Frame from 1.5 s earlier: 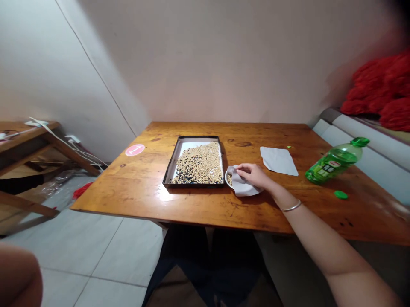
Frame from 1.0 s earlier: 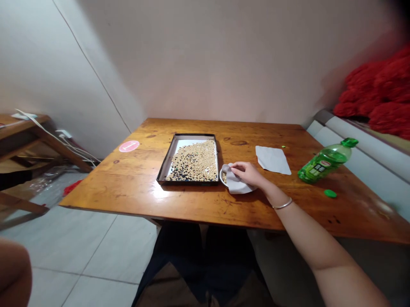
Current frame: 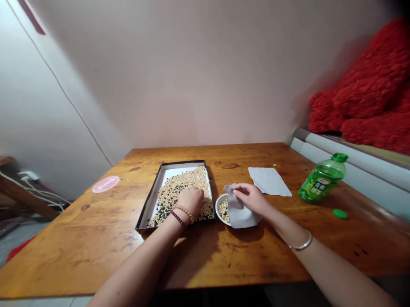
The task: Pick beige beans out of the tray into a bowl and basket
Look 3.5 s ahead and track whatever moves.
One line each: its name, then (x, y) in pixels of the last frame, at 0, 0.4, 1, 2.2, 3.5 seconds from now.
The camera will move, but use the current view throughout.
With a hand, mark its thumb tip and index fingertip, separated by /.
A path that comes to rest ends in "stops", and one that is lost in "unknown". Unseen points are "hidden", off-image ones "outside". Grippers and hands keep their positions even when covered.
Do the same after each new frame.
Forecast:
left hand: (203, 199)/(199, 200) (217, 196)/(216, 197) (229, 203)/(225, 204) (206, 200)/(202, 202) (206, 197)/(204, 198)
right hand: (233, 191)/(230, 191) (232, 194)/(230, 193) (229, 200)/(227, 206) (226, 207)/(227, 207) (228, 198)/(227, 200)

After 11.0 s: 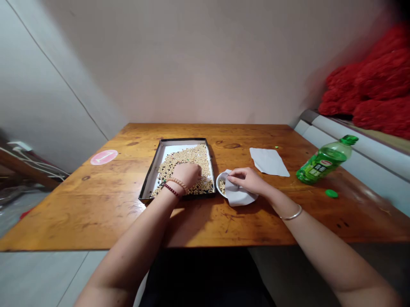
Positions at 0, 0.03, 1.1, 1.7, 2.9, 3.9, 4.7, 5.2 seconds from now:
left hand: (198, 174)/(198, 176) (199, 175)/(199, 177) (224, 181)/(220, 182) (225, 183)/(219, 182) (201, 172)/(201, 175) (223, 180)/(216, 179) (203, 178)/(200, 179) (219, 182)/(216, 181)

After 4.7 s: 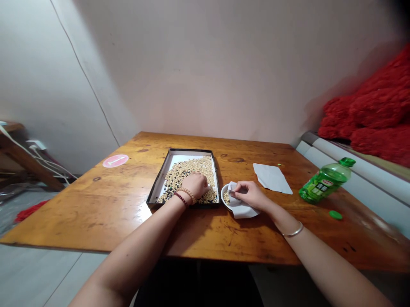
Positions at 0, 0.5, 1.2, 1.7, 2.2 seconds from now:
left hand: (209, 187)/(205, 188) (225, 191)/(222, 190) (231, 196)/(223, 192) (210, 187)/(205, 185) (209, 188)/(204, 190)
right hand: (230, 193)/(235, 196) (234, 184)/(233, 192) (232, 195)/(232, 200) stops

